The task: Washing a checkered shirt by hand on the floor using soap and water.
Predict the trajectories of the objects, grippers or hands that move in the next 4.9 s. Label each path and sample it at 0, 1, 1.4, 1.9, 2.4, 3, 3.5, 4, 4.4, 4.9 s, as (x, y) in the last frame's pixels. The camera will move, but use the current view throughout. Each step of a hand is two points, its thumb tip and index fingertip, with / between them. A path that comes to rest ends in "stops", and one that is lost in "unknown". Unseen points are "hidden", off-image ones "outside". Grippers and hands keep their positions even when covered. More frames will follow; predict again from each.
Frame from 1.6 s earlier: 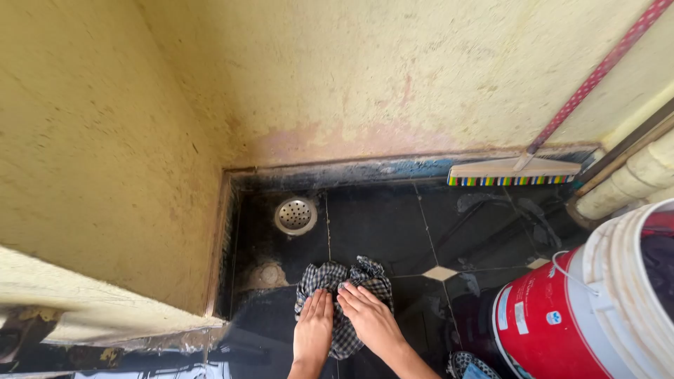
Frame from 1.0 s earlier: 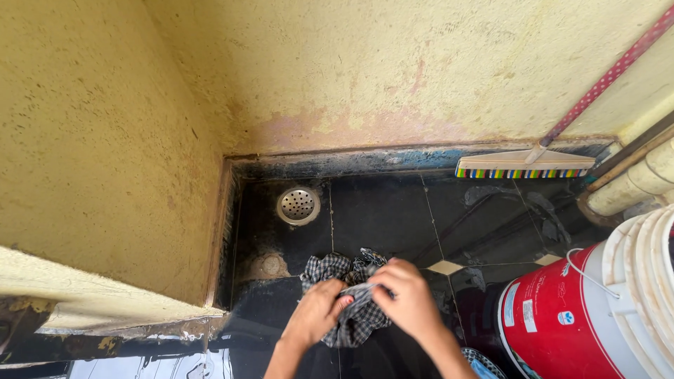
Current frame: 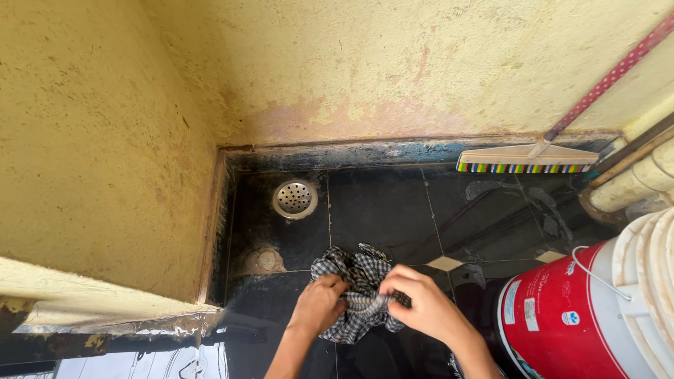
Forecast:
black and white checkered shirt: (356, 293) (365, 289) (357, 299) (378, 261) (381, 258) (398, 258) (410, 271) (386, 268) (377, 279) (388, 277)
left hand: (344, 302)/(345, 284) (348, 303)/(344, 304) (328, 310)/(327, 287) (325, 272)/(338, 251) (354, 288)/(356, 267) (388, 268)/(384, 265) (387, 284)/(383, 280) (359, 273)/(369, 254) (367, 274)/(361, 255) (341, 265)/(346, 261)
right hand: (391, 305)/(384, 293) (355, 330)/(366, 263) (394, 293)/(377, 276) (386, 293)/(392, 242) (397, 258)/(387, 243) (391, 289)/(389, 234) (450, 267)/(428, 248) (385, 312)/(389, 264) (394, 275)/(389, 276) (411, 264)/(401, 247)

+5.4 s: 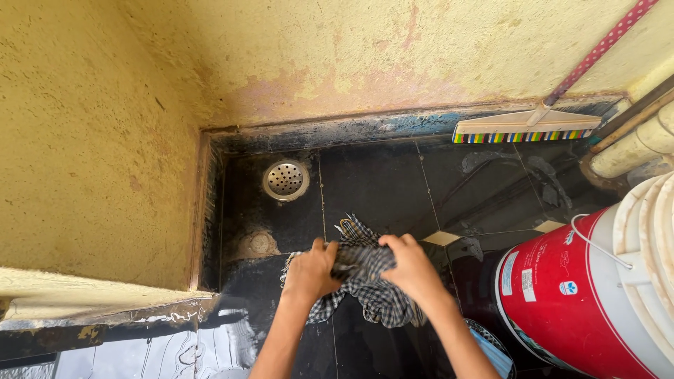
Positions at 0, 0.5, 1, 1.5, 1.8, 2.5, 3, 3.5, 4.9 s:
black and white checkered shirt: (362, 274) (356, 266) (368, 211) (377, 188) (375, 198) (376, 216) (382, 216) (379, 216) (382, 235)
left hand: (334, 286)/(332, 244) (321, 287)/(338, 253) (339, 236)/(352, 208) (338, 234)/(343, 223) (334, 260)/(341, 247) (330, 273)/(328, 271) (348, 267)/(356, 264) (339, 252)/(346, 236) (361, 259)/(357, 247)
right hand: (385, 275)/(382, 241) (370, 288)/(361, 251) (386, 220)/(373, 206) (408, 233)/(396, 219) (417, 257)/(400, 243) (342, 283)/(343, 263) (354, 285)/(355, 264) (388, 288)/(379, 286) (421, 261)/(414, 243)

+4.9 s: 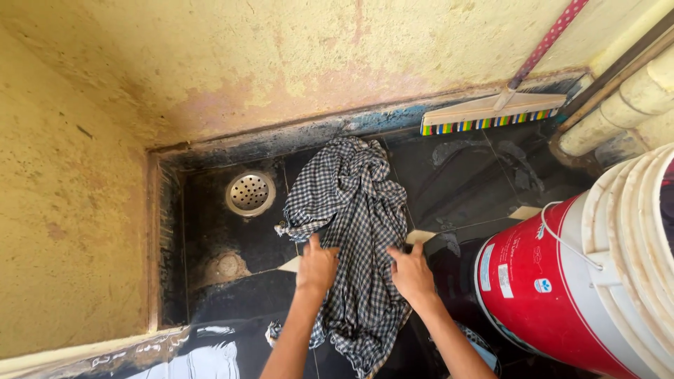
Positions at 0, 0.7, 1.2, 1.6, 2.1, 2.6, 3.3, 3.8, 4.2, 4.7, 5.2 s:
black and white checkered shirt: (356, 240) (360, 257) (355, 262) (349, 252) (352, 246) (353, 239) (354, 250) (351, 252) (350, 234) (352, 238) (343, 246)
left hand: (337, 267)/(332, 256) (337, 289)/(333, 274) (348, 267)/(346, 268) (296, 210)/(288, 196) (316, 295)/(291, 263) (271, 273)/(268, 269) (296, 327)/(283, 307) (300, 300)/(311, 292) (303, 255)/(285, 230) (285, 277)/(282, 276) (263, 317)/(261, 283)
right hand: (398, 262)/(389, 245) (409, 242)/(405, 234) (373, 267)/(384, 265) (405, 168)/(406, 160) (395, 281)/(412, 256) (420, 250)/(433, 217) (421, 299)/(436, 296) (416, 271)/(406, 270) (399, 237)/(405, 204) (406, 282)/(419, 256) (406, 288)/(410, 262)

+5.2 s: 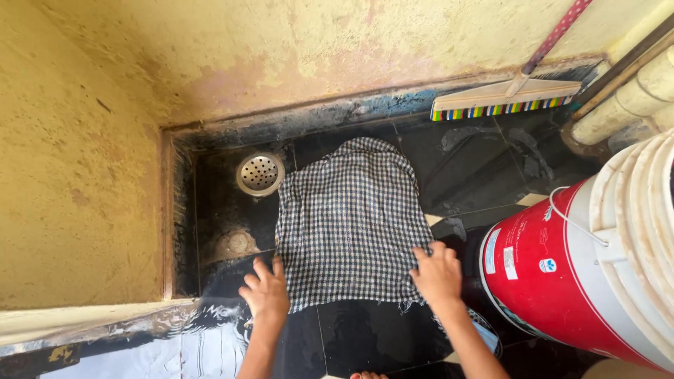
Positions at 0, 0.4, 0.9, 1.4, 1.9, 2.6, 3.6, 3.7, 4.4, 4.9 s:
black and white checkered shirt: (353, 228) (356, 229) (352, 239) (333, 174) stops
left hand: (273, 296)/(272, 262) (304, 302)/(300, 290) (293, 303)/(279, 284) (354, 273)/(346, 248) (375, 294)/(364, 259) (518, 350)/(511, 290) outside outside outside outside
right hand: (413, 272)/(418, 248) (386, 304)/(374, 293) (381, 312)/(373, 277) (356, 286)/(356, 253) (379, 302)/(379, 261) (522, 365)/(533, 303) outside outside outside outside

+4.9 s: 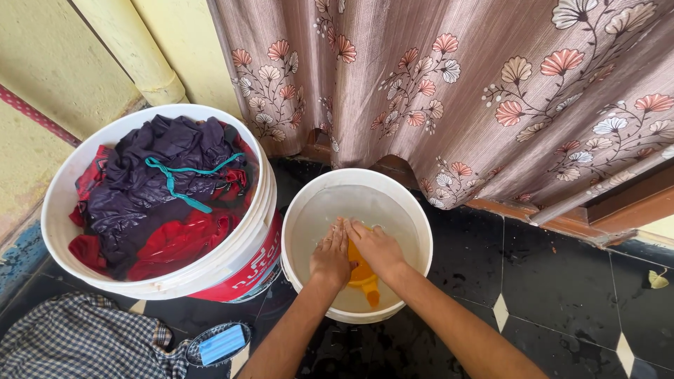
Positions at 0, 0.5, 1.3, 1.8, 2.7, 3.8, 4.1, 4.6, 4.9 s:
orange plastic mug: (360, 265) (360, 252) (341, 237) (351, 228) (338, 229) outside outside outside outside
left hand: (356, 264)/(345, 228) (348, 251)/(347, 220) (334, 268)/(337, 227) (342, 249)/(339, 248) (323, 266)/(325, 251) outside outside outside outside
right hand: (368, 248)/(348, 221) (374, 239)/(350, 211) (360, 261)/(357, 250) (363, 259)/(344, 237) (368, 270)/(350, 262) outside outside outside outside

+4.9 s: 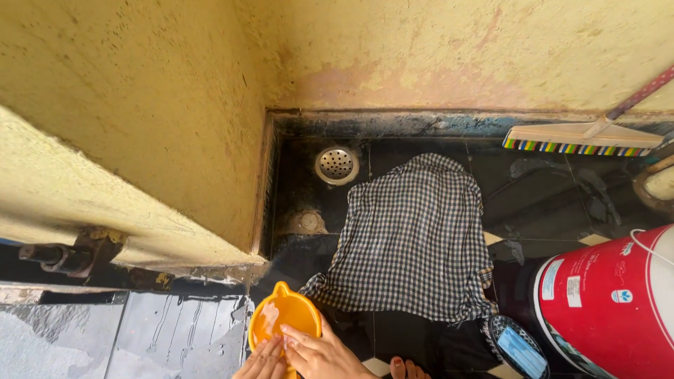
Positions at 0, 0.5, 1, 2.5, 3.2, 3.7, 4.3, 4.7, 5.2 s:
black and white checkered shirt: (413, 242) (413, 242) (413, 242) (413, 242) (413, 242) (413, 242) (417, 229) (431, 221) (428, 221)
orange plastic mug: (285, 325) (262, 295) (304, 266) (308, 273) stops
left hand: (278, 359)/(279, 350) (255, 329)/(256, 323) (288, 301)/(295, 292) (294, 258)/(308, 251) (306, 256)/(311, 250) (403, 261)/(402, 245) (359, 271)/(358, 254) (367, 247)/(360, 236) (381, 297)/(372, 269)
right hand: (294, 359)/(291, 349) (278, 320)/(273, 314) (314, 291)/(311, 285) (356, 248)/(348, 245) (391, 250)/(385, 248) (397, 244)/(382, 249) (455, 271)/(455, 258) (498, 246)/(498, 237) (485, 262)/(496, 247)

